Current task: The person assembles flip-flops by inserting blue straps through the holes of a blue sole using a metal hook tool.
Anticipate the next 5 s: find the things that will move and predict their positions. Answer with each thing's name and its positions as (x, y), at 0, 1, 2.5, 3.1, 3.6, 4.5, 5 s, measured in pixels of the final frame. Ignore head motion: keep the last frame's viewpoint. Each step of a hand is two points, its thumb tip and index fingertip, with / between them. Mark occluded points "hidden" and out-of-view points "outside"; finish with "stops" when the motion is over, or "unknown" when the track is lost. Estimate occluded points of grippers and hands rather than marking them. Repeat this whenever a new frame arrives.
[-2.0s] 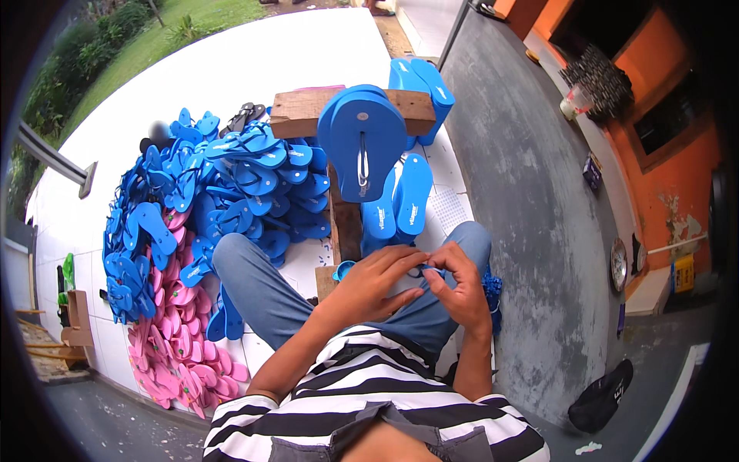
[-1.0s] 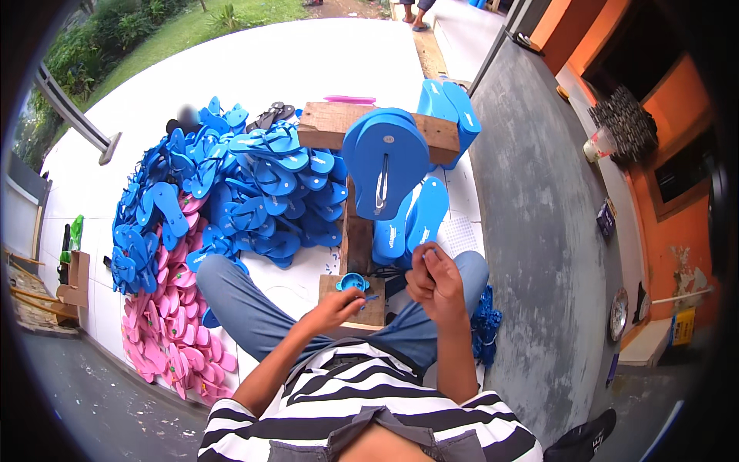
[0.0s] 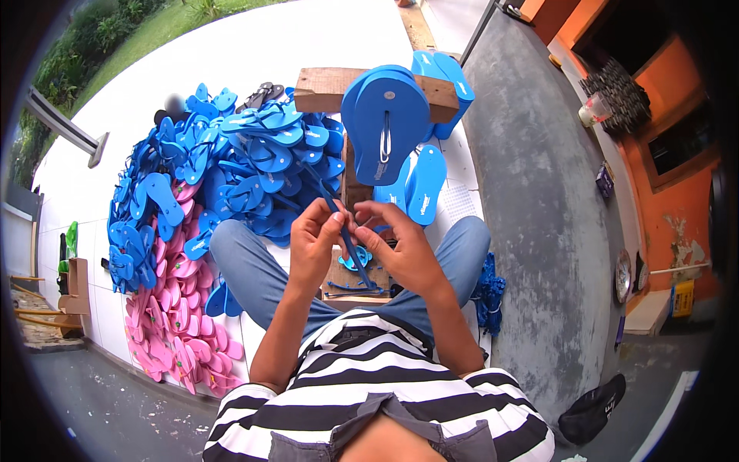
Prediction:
blue flip-flop strap: (352, 288) (352, 288) (373, 291) (374, 246) (390, 160) (488, 212) (486, 212)
blue flip-flop strap: (343, 231) (328, 193) (316, 288) (339, 292) stops
left hand: (339, 212)/(344, 215) (318, 165)/(337, 174) (361, 294)/(362, 286) (371, 239)/(390, 242) (354, 170)/(355, 154) (377, 100)/(388, 73) (384, 112)/(386, 87)
right hand: (360, 230)/(360, 205) (369, 209)/(354, 211) (384, 282)/(389, 277) (393, 214)/(383, 209) (394, 169)/(397, 159) (397, 164)/(397, 157) (399, 165)/(398, 152)

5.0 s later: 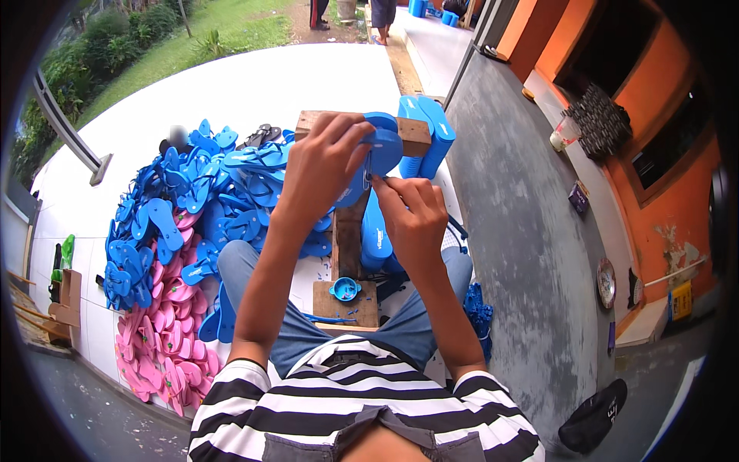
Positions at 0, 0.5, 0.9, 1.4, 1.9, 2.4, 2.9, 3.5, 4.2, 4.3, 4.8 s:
blue flip-flop sole: (379, 156) (367, 173) (367, 304) (365, 241) (378, 225) (369, 210) (388, 179) (381, 156) stops
blue flip-flop strap: (454, 225) (397, 295) (355, 340) (374, 306) (346, 284) (358, 257) (373, 227) (383, 226) (376, 232) (370, 236) (379, 224)
left hand: (367, 147)/(369, 126) (360, 152)/(362, 139) (362, 286)/(358, 266) (361, 248)/(357, 223) (322, 235)/(307, 208) (354, 215)/(355, 195) (362, 183)/(351, 168) (361, 201)/(365, 189) (365, 257)/(362, 252) (358, 257)/(358, 255) (346, 231)/(342, 224)
right hand: (381, 193)/(380, 182) (373, 152)/(379, 142) (370, 267)/(381, 254) (370, 249)/(359, 255) (415, 228)/(395, 214) (372, 219)/(384, 193) (373, 196)/(410, 159) (375, 239)/(392, 229) (369, 263)/(365, 260) (371, 267)/(369, 263) (410, 242)/(412, 234)

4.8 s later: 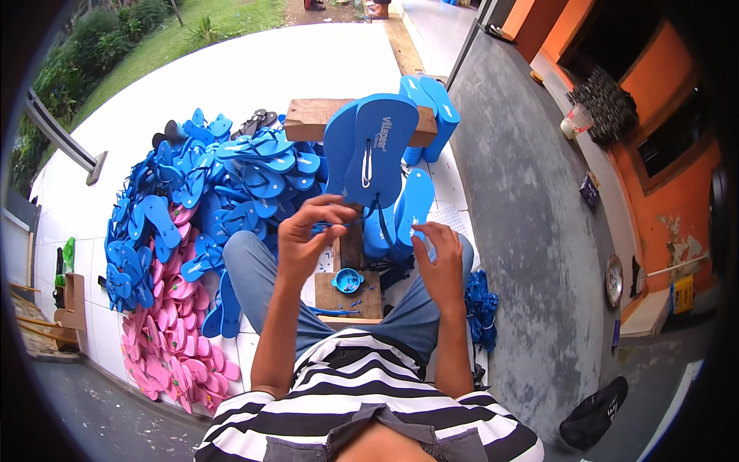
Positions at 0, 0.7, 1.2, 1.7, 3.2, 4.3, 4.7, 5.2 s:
blue flip-flop sole: (381, 151) (381, 151) (378, 145) (386, 153) (354, 282) (347, 184) (359, 142) (358, 136)
blue flip-flop strap: (381, 222) (372, 208) (376, 230) (373, 234) (350, 287) (340, 251) (330, 234) (323, 249)
left hand: (345, 229)/(341, 222) (348, 174)/(344, 170) (367, 127)/(362, 100) (373, 143)/(358, 122) (353, 258)/(348, 253) (367, 200)/(331, 160) (350, 138)/(313, 105) (354, 160)/(357, 142)
right hand: (414, 237)/(416, 228) (382, 189)/(376, 183) (371, 192)/(369, 185) (378, 174)/(374, 186) (348, 289)/(357, 289) (369, 208)/(382, 197) (367, 164)/(374, 172) (374, 166)/(376, 160)

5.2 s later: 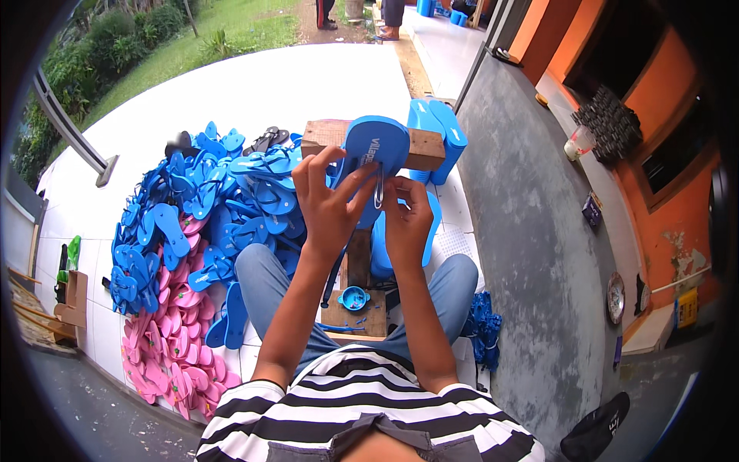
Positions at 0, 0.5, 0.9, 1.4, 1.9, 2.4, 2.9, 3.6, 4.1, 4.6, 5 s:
blue flip-flop sole: (372, 159) (369, 172) (369, 172) (369, 172) (369, 172) (370, 178) (366, 187) (370, 222) (377, 313) (367, 291) (358, 278)
blue flip-flop strap: (335, 266) (347, 197) (348, 239) (354, 199) (354, 203) (361, 215) (362, 219) hidden hidden (374, 307) (360, 308)
left hand: (368, 182)/(371, 165) (361, 203)/(360, 190) (343, 286)/(358, 273) (394, 262)/(398, 251) (337, 178)/(331, 160) (375, 155)/(364, 130) (357, 162)/(356, 151) (362, 196)/(356, 190) (384, 343)/(376, 335) (368, 307)/(343, 284) (347, 286)/(331, 261)
right hand: (386, 188)/(388, 182) (368, 225)/(365, 219) (335, 297)/(328, 296) (410, 236)/(405, 226) (399, 197)/(387, 228) (386, 206)/(381, 232) (389, 199)/(381, 219) (392, 199)/(380, 193) (369, 324)/(389, 297) (362, 307)/(376, 274) (366, 288)/(371, 264)

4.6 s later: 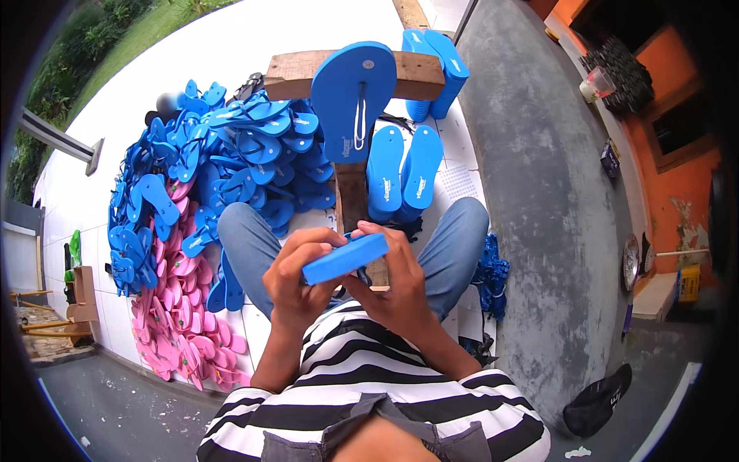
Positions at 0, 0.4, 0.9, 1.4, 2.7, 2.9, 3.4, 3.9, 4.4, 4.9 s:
blue flip-flop sole: (345, 259) (338, 239) (347, 218) (422, 178) (399, 165) stops
blue flip-flop sole: (351, 100) (351, 100) (351, 100) (351, 100) (351, 100) (351, 100) (351, 100) (351, 100) (352, 104) (361, 120)
blue flip-flop strap: (360, 273) (348, 269) (357, 229) (425, 172) (404, 159) stops
blue flip-flop strap: (332, 288) (332, 288) (332, 288) (321, 278) (363, 246) (361, 243) (388, 218) (369, 149) (474, 191) (424, 249)
left hand: (356, 268)/(322, 246) (333, 241)/(313, 213) (316, 188)/(308, 183) (366, 279)/(363, 273) (355, 211)/(347, 196) (352, 210)/(341, 193) (378, 265)/(389, 253) (327, 164)/(331, 146) (371, 59)/(361, 47) (370, 94)/(364, 81)
right hand: (350, 267)/(364, 228) (356, 242)/(359, 214) (385, 226)/(379, 230) (440, 196)/(433, 204) (356, 200)/(357, 191) (349, 195)/(349, 188) (376, 155)/(380, 148) (371, 154)/(372, 146) (378, 142)/(377, 129) (395, 102)/(387, 81)

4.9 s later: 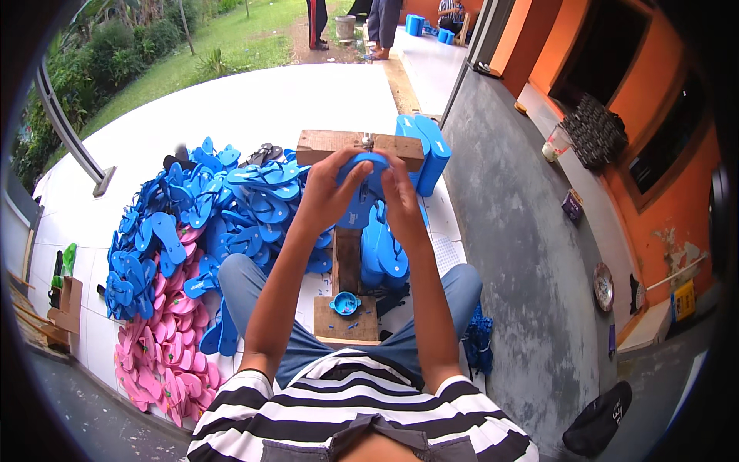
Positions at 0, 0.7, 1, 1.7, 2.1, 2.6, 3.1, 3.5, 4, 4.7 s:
blue flip-flop sole: (361, 187) (353, 293) (354, 270) (382, 247) (375, 241) (381, 225) (378, 174) (375, 181) (375, 181) (372, 174)
blue flip-flop strap: (402, 275) (361, 329) (352, 291) (341, 266) (349, 250) (358, 232) (368, 211) (360, 249) (355, 206) (343, 220)
left hand: (369, 166)/(366, 157) (355, 286)/(350, 265) (360, 265)/(354, 243) (330, 255)/(320, 236) (355, 251)/(350, 229) (359, 220)/(348, 197) (348, 191)/(337, 188) (353, 274)/(355, 274) (343, 230)/(342, 233) (354, 142)/(346, 135)
right hand: (386, 171)/(382, 157) (361, 278)/(373, 262) (358, 282)/(363, 276) (404, 252)/(396, 235) (361, 251)/(379, 225) (364, 235)/(397, 189) (369, 198)/(410, 181) (374, 283)/(374, 276) (391, 238)/(390, 226) (367, 209)/(371, 211)

